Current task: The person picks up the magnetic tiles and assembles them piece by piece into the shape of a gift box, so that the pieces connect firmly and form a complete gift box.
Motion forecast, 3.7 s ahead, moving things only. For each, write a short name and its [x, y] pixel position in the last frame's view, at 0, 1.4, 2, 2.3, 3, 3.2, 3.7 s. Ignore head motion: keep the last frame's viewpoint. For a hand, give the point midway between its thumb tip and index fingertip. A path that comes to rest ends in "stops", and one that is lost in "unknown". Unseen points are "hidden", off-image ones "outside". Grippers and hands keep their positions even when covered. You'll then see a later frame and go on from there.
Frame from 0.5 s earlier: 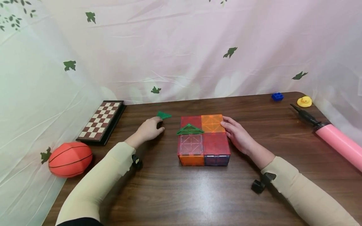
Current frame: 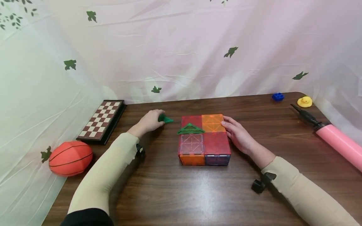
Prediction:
green triangular magnetic tile: [166, 119] [167, 115] [205, 114] [212, 121] [215, 129] stops
left hand: [166, 118] [166, 113] [205, 112] [211, 121] [214, 127] stops

